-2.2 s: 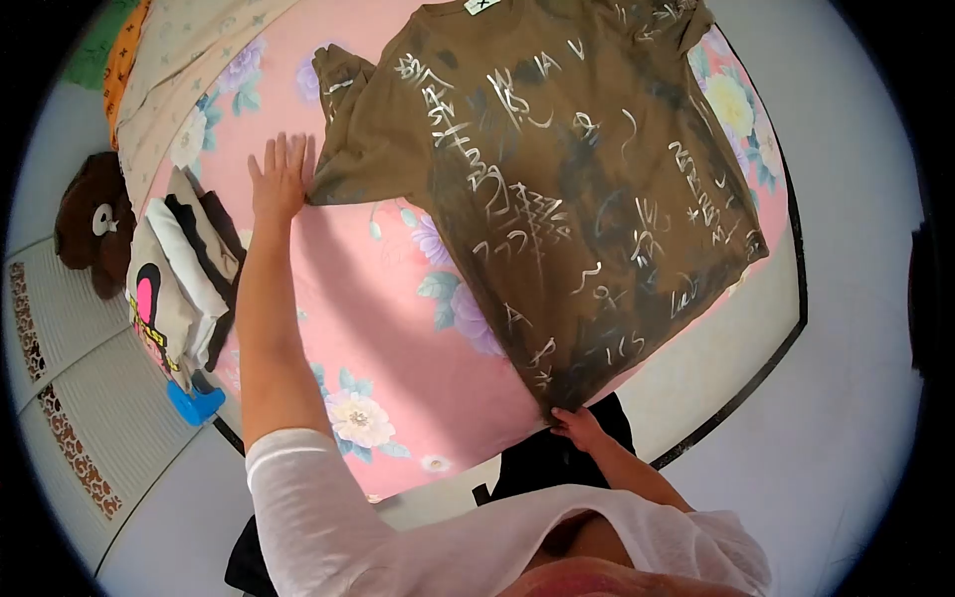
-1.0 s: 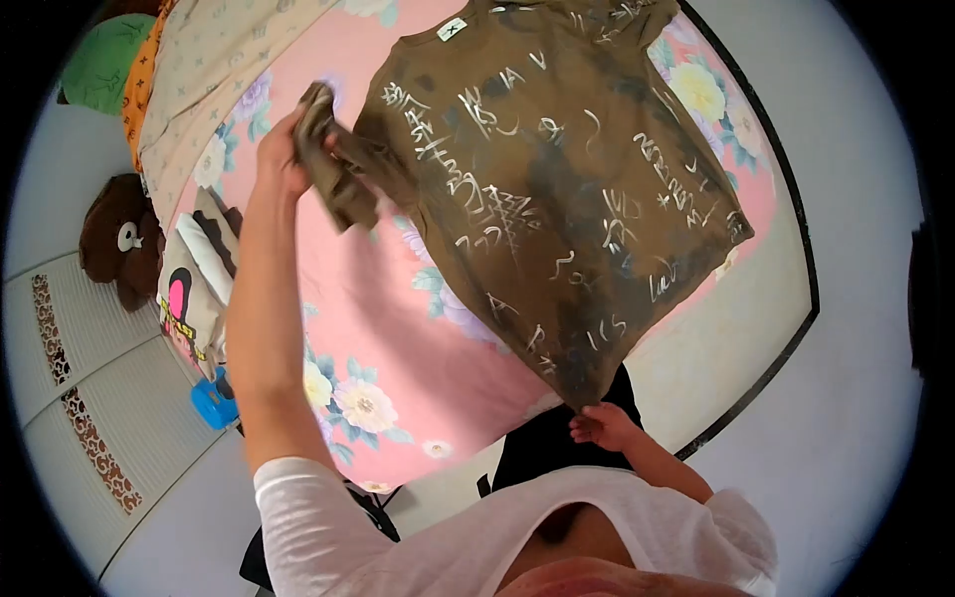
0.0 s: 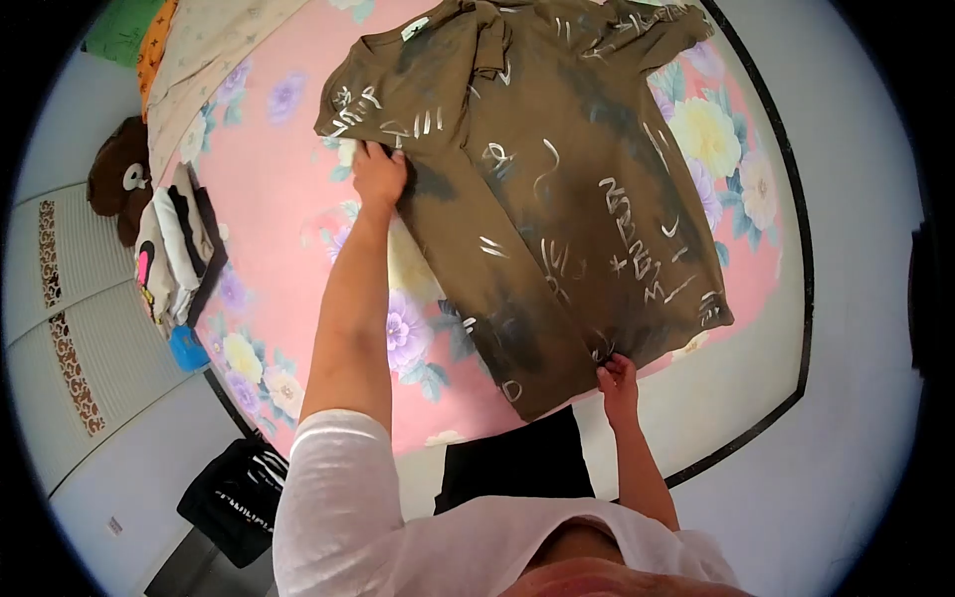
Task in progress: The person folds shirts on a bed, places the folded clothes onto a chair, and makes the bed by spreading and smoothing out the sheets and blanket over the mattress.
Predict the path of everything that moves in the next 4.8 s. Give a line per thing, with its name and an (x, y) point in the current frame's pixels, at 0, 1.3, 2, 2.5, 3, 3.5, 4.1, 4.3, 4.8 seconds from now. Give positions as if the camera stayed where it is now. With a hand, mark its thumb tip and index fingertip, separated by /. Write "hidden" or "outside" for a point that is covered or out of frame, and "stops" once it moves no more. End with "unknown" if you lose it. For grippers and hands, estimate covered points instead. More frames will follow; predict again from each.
brown long-sleeve shirt with white writing: (549, 201) (515, 169) (515, 180) (520, 191) (531, 209) (558, 180) (591, 158) (608, 126) (622, 148)
left hand: (396, 153)/(371, 138) (370, 100)/(355, 87) (413, 91)/(419, 78) (403, 96)/(387, 86) (449, 155)/(443, 127) (481, 169)/(471, 135) (672, 76)/(674, 44) (704, 40)/(707, 14) outside
right hand: (604, 368)/(614, 356) (654, 5)/(660, 12) (519, 316)/(498, 298) (537, 341)/(526, 327) (542, 395)/(540, 377) (687, 304)/(712, 284) (709, 263)/(729, 257) stops

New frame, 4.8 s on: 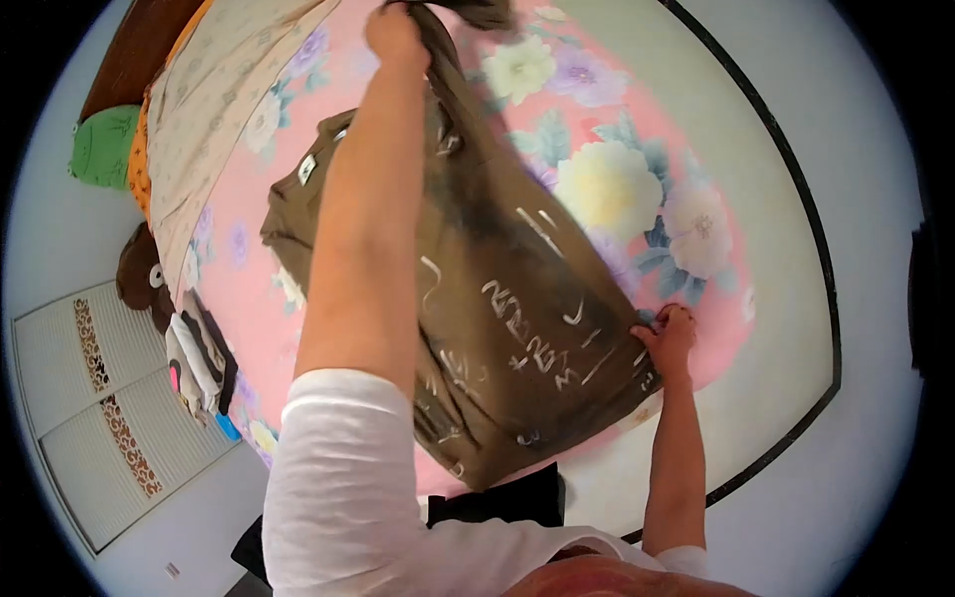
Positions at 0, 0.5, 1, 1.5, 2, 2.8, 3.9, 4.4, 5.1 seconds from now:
brown long-sleeve shirt with white writing: (463, 269) (403, 316) (399, 326) (401, 306) (389, 304) (406, 301) (302, 380) (381, 339) (368, 357)
left hand: (396, 9)/(405, 6) (284, 229)/(296, 211) (264, 289)/(266, 269) (306, 246)/(294, 240) (333, 152)/(333, 149) (259, 263)/(264, 263) (244, 336)/(230, 314) (435, 414)/(438, 406) (387, 263)/(388, 235)
right hand: (636, 330)/(662, 318) (615, 435)/(612, 417) (558, 458)/(554, 429) (514, 419)/(526, 372) (502, 442)/(496, 419) (507, 409)/(514, 376) unknown

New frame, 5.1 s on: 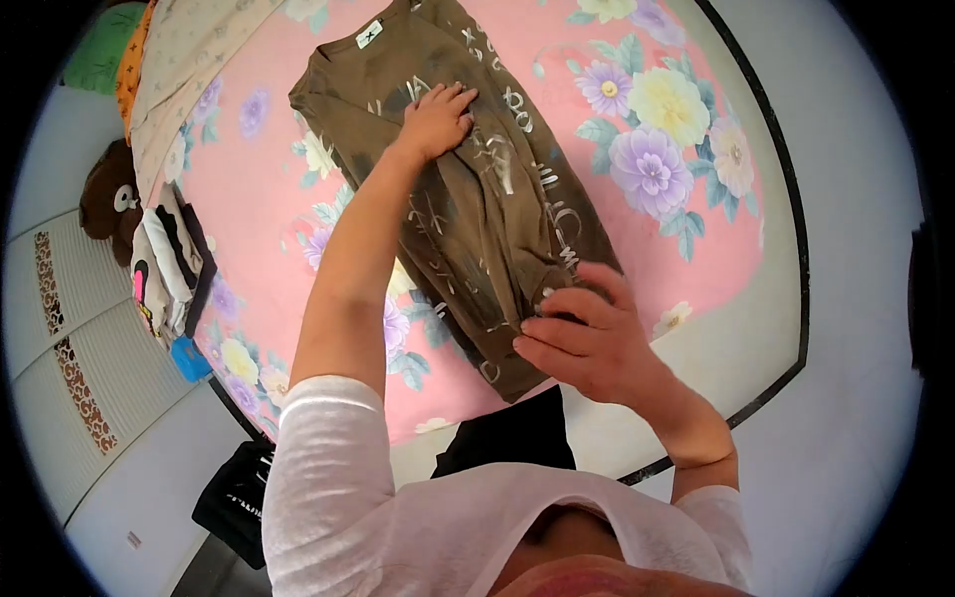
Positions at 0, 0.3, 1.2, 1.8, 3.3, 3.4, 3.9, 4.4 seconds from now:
brown long-sleeve shirt with white writing: (463, 191) (476, 199) (483, 233) (427, 170) (476, 210) (475, 210) (497, 274) (495, 281)
left hand: (467, 118)/(471, 93) (474, 150)/(472, 116) (510, 397)/(514, 388) (350, 259)/(360, 248) (409, 284)/(403, 281) (422, 276)/(417, 270) (438, 344)/(425, 333) (441, 307)/(437, 297)
right hand: (554, 340)/(540, 337) (567, 333)/(557, 323) (628, 353)/(628, 341) (560, 159)/(567, 144) (583, 234)/(603, 215) (575, 230)/(594, 213) (599, 292)/(608, 272) (573, 260)/(585, 236)

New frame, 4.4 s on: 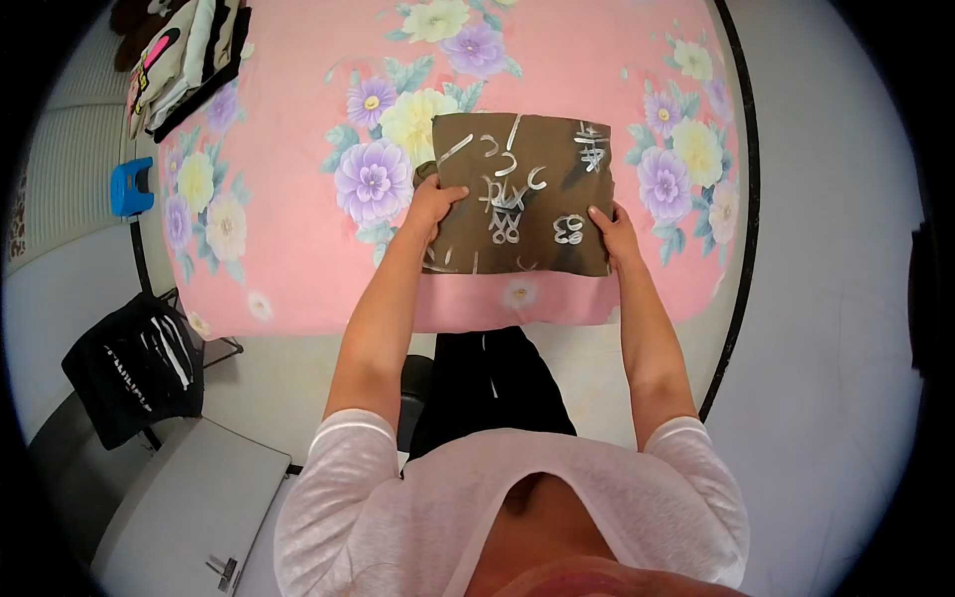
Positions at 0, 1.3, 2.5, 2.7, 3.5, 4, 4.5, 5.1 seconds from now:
brown long-sleeve shirt with white writing: (519, 194) (504, 196) (125, 152) (97, 97) (175, 67) (183, 63) stops
left hand: (466, 190)/(459, 184) (440, 203)/(438, 200) (71, 195)/(82, 178) (49, 139)/(60, 125) (161, 68)/(153, 65) (171, 110)/(155, 104) (240, 300)/(228, 282) (275, 337)/(260, 325)
right hand: (591, 208)/(600, 201) (582, 207)/(582, 201) (133, 75)/(142, 77) (106, 42)/(115, 40) (169, 81)/(168, 57) (183, 83)/(189, 53) (399, 261)/(408, 213) (431, 289)/(428, 241)

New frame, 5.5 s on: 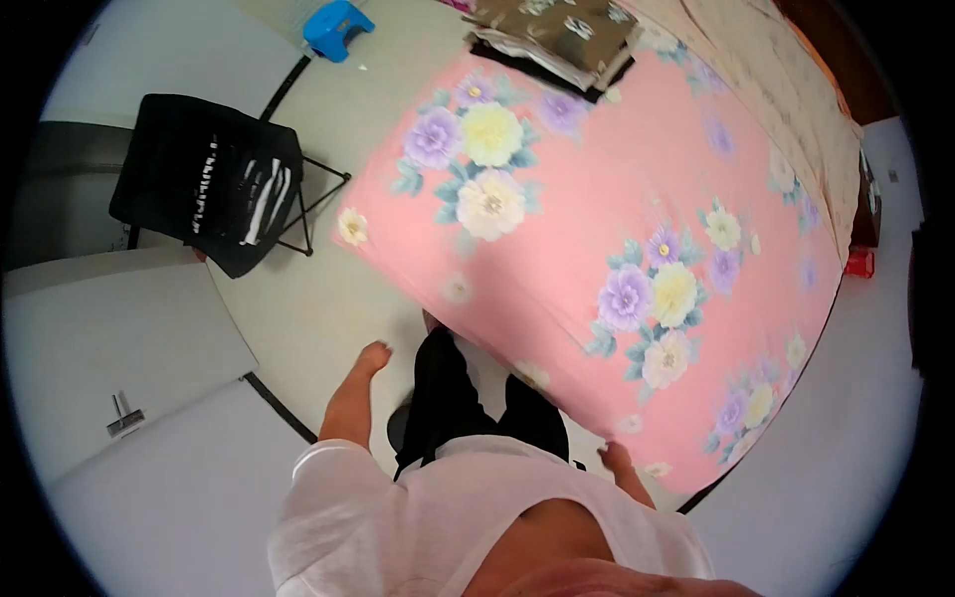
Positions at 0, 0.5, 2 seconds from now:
left hand: (391, 351)/(387, 351) (260, 297)/(272, 297) unknown
right hand: (594, 451)/(603, 444) (461, 358)/(470, 352) (471, 158)/(479, 169)

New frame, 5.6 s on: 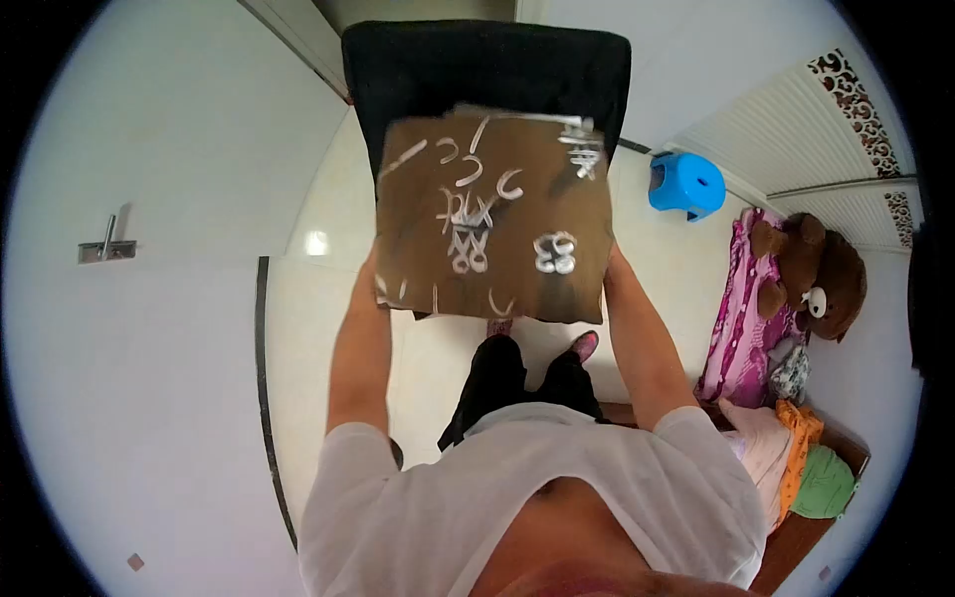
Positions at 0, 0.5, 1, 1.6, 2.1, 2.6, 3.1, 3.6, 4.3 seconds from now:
brown long-sleeve shirt with white writing: (492, 218) (495, 183) (510, 163) (495, 147) (502, 149) (502, 149) hidden hidden hidden
stack of folded shirts: (492, 313) (471, 269) (502, 244) (492, 215) (551, 211) (551, 211) hidden hidden hidden
left hand: (398, 223)/(409, 218) (396, 176)/(405, 178) (445, 161)/(434, 139) (520, 201)/(531, 170) (529, 195)/(535, 164) (583, 185)/(569, 158) (650, 259)/(642, 251) (759, 339)/(757, 331) (769, 475)/(773, 480)

